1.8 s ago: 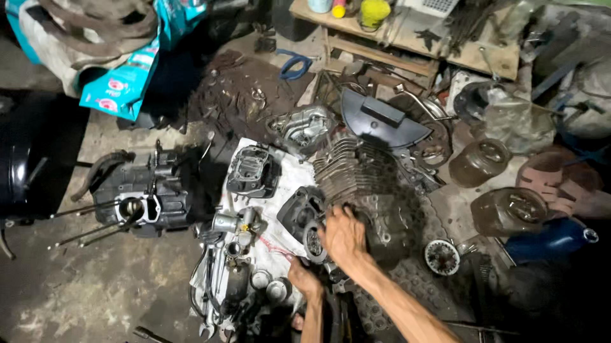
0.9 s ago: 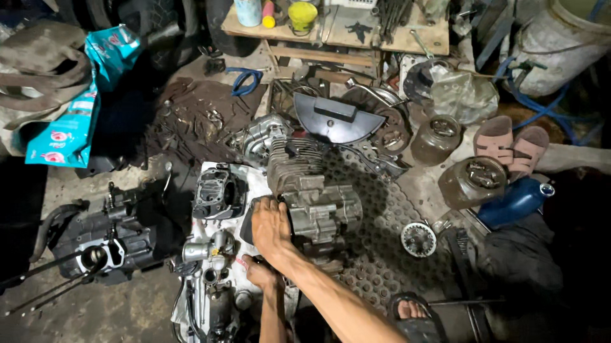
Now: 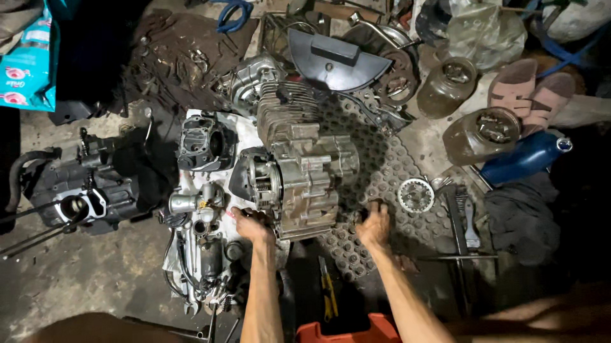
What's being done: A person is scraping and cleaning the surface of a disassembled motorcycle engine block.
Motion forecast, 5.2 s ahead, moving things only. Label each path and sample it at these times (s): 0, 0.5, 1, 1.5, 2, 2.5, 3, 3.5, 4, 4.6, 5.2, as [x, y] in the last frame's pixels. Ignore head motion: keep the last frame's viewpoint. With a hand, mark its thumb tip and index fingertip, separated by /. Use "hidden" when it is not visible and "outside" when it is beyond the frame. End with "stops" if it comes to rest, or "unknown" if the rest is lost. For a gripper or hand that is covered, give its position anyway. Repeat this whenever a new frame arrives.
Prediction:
yellow utility knife: [327, 288] [327, 288] [327, 288] [335, 283] [347, 194] [344, 180] [351, 188] stops
left hand: [231, 210]/[246, 212] [243, 213]/[242, 215] [235, 204]/[253, 211] [234, 207]/[251, 211] [237, 205]/[253, 208] [238, 204]/[258, 206] [239, 204]/[256, 206] [223, 189]/[222, 188] [246, 171]/[241, 169] [248, 170]/[241, 170] [253, 165]/[242, 161]
right hand: [358, 221]/[372, 205] [358, 215]/[371, 206] [325, 256]/[344, 252] [319, 275]/[328, 271] [339, 199]/[341, 190] [335, 183]/[341, 187] [339, 187]/[340, 184] [334, 188]/[336, 185] [329, 189]/[334, 185] [331, 186]/[336, 183] [327, 193]/[334, 190]

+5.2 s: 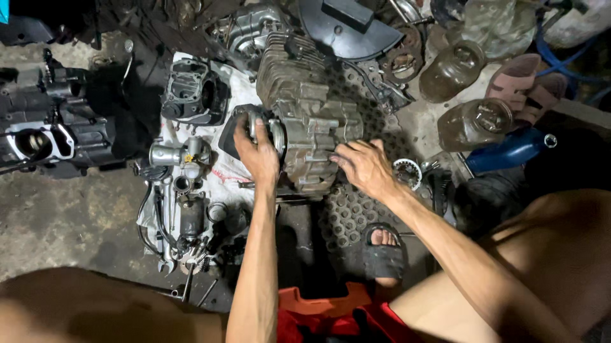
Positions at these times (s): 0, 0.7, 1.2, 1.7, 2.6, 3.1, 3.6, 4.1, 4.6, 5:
yellow utility knife: [359, 158] [360, 158] [363, 154] [365, 154] [363, 135] [358, 139] stops
right hand: [333, 160]/[339, 159] [334, 159]/[339, 157] [335, 155]/[343, 154] [338, 154]/[346, 153] [340, 136]/[347, 136] [337, 141]/[340, 139] [335, 142]/[339, 140] [334, 140]/[334, 137] [337, 140]/[339, 139] [337, 143]/[340, 143]

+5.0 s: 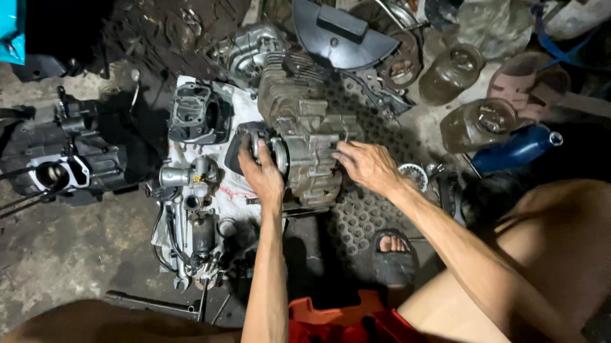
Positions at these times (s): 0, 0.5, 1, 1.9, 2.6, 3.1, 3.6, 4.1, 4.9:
yellow utility knife: [359, 155] [361, 155] [362, 156] [363, 157] [358, 153] [357, 153] [357, 153] [364, 154] [389, 171]
right hand: [338, 157]/[342, 156] [338, 157]/[345, 158] [339, 157]/[343, 156] [341, 157]/[345, 158] [335, 155]/[339, 154] [335, 154]/[340, 155] [333, 153]/[340, 154] [342, 160]/[344, 154] [375, 189]/[384, 186]

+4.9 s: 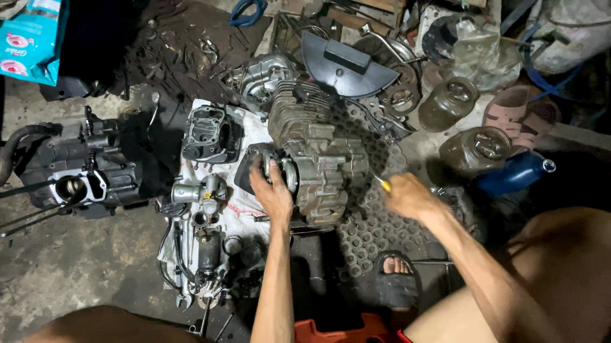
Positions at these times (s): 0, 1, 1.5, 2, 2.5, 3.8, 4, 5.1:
yellow utility knife: [394, 191] [362, 182] [361, 184] [355, 191] [349, 212] [350, 206] [349, 204] [346, 202]
right hand: [381, 208]/[389, 205] [352, 186]/[361, 186] [350, 187]/[358, 184] [344, 199]/[346, 192] [344, 188]/[339, 212] [344, 183]/[342, 207] [344, 181]/[342, 207] [346, 178]/[337, 203]

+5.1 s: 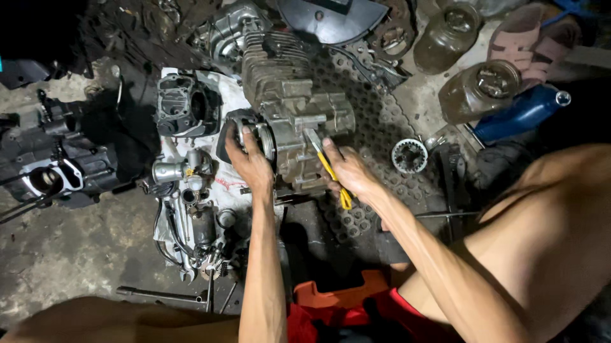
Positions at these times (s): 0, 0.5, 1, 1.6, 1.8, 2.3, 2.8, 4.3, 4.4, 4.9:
yellow utility knife: [328, 168] [328, 165] [339, 171] [341, 172] [340, 172] [339, 192] [337, 187] [325, 188] [323, 185] [324, 192]
right hand: [325, 141]/[319, 170] [327, 137]/[321, 164] [332, 146]/[330, 167] [333, 149]/[330, 167] [334, 149]/[331, 170] [334, 167]/[340, 195] [327, 162]/[325, 188] [326, 161]/[320, 197] [323, 159]/[318, 197] [323, 168]/[318, 199]

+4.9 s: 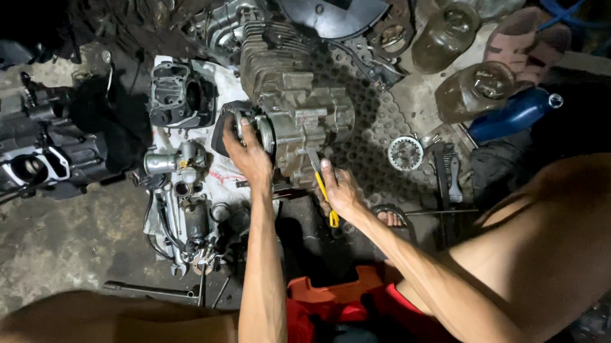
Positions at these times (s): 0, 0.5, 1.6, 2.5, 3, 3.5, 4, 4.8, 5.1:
yellow utility knife: [323, 188] [325, 194] [328, 186] [334, 170] [342, 169] [349, 164] [348, 161] [343, 177] [333, 206]
right hand: [323, 164]/[316, 195] [326, 168]/[319, 195] [331, 165]/[322, 191] [329, 146]/[331, 170] [331, 146]/[334, 170] [337, 138]/[346, 163] [335, 141]/[343, 166] [327, 154]/[338, 176] [327, 184]/[328, 203]

